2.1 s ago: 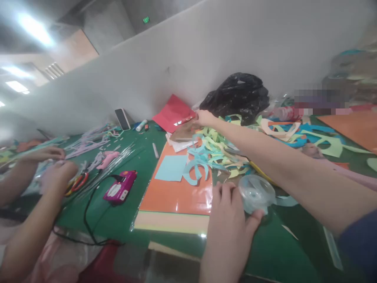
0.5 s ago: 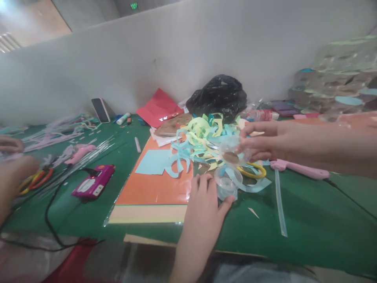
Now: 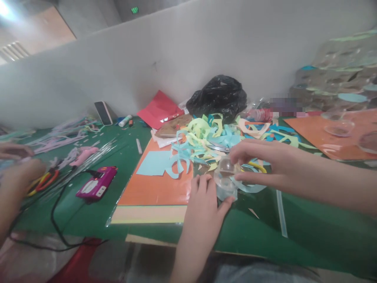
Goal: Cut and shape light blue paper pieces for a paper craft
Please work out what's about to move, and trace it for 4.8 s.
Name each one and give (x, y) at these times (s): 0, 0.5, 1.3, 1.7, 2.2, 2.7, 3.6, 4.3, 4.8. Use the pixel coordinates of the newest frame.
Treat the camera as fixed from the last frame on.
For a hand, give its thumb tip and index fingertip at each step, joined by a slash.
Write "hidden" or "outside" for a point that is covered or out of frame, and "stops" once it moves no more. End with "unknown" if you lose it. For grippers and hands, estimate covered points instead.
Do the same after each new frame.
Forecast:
small clear plastic cup: (226, 171) (225, 180) stops
light blue paper square: (154, 163) (154, 163) (154, 163) (154, 163) (151, 165) (146, 149) (206, 132) (222, 138) (223, 137)
left hand: (230, 197)/(219, 184) (230, 196)/(220, 182) (231, 198)/(221, 183) (232, 198)/(221, 186) (232, 198)/(219, 183) (232, 198)/(221, 179) (199, 134)/(199, 129) (215, 141)/(216, 137) (222, 136)/(217, 145)
right hand: (234, 174)/(233, 169) (236, 180)/(236, 174) (186, 112)/(186, 115) (168, 158)/(169, 152) (161, 169)/(164, 165) (154, 151)/(154, 154) (224, 144)/(211, 140) (231, 130)/(228, 136) (231, 132)/(228, 127)

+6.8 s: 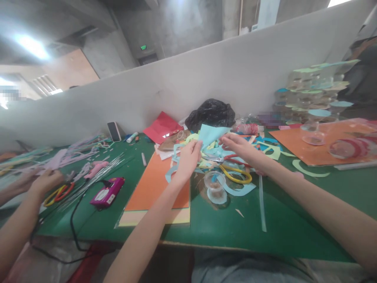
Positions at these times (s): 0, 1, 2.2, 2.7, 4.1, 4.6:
light blue paper square: (211, 135) (216, 139) (205, 137) (209, 143) stops
left hand: (202, 142)/(198, 154) (207, 142)/(201, 154) (205, 142)/(204, 139) (205, 142)/(205, 144) unknown
right hand: (219, 139)/(218, 142) (222, 132)/(225, 139) (216, 147)/(210, 142) (219, 148)/(212, 150) (214, 147)/(220, 152) (212, 150)/(218, 149)

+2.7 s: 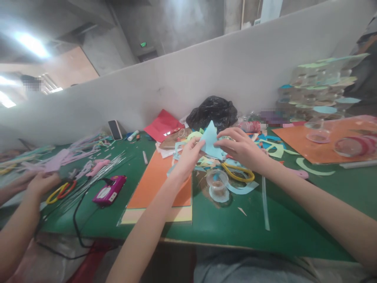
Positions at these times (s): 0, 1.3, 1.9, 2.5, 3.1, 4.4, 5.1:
light blue paper square: (211, 141) (213, 140) (214, 141) (216, 142) (218, 143) (217, 136) (214, 136)
right hand: (222, 146)/(214, 148) (217, 144)/(222, 150) (214, 148)/(220, 147) (214, 144)/(220, 149) (218, 141)/(222, 144) (209, 151)/(210, 154) (216, 145)/(220, 149)

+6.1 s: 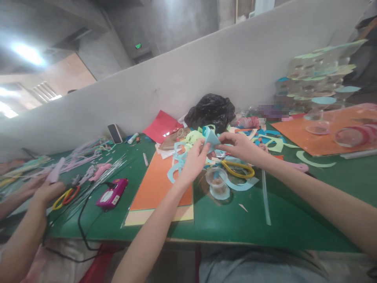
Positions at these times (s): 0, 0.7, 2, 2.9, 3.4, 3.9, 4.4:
light blue paper square: (211, 138) (213, 138) (203, 137) (183, 130) (183, 131) (182, 131) (189, 131)
scissors with red and yellow handles: (230, 163) (230, 163) (229, 161) (220, 142) (226, 140) (226, 143) (223, 144)
left hand: (210, 143)/(211, 146) (210, 143)/(211, 147) (201, 143)/(203, 147) (183, 137)/(185, 139) (183, 137)/(185, 139) (184, 136)/(184, 139) (190, 138)/(190, 137)
right hand: (214, 146)/(218, 147) (214, 147)/(223, 139) (232, 164)/(236, 160) (220, 148)/(226, 139) (216, 147)/(231, 150) (216, 151)/(228, 144) (222, 149)/(230, 138)

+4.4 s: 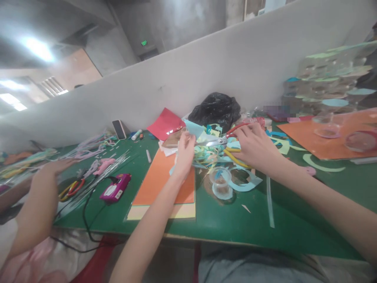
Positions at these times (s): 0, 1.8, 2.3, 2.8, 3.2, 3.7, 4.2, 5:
light blue paper square: (194, 129) (216, 141) (212, 137) (180, 128) (185, 124) (190, 125) (195, 126) (197, 126)
scissors with red and yellow handles: (228, 143) (239, 130) (236, 136) (234, 140) (232, 144) (230, 144) (227, 147) (226, 146)
left hand: (194, 136)/(195, 135) (213, 145)/(214, 148) (208, 142)/(209, 143) (178, 135)/(178, 136) (188, 131)/(186, 134) (190, 129)/(189, 134) (197, 131)/(195, 138) (203, 133)/(202, 140)
right hand: (226, 148)/(235, 137) (236, 122)/(231, 145) unknown

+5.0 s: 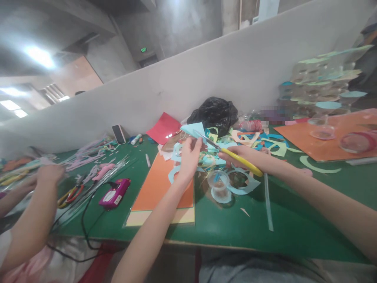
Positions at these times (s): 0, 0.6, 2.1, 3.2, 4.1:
light blue paper square: (195, 130) (197, 129) (201, 132) (204, 134) (206, 135)

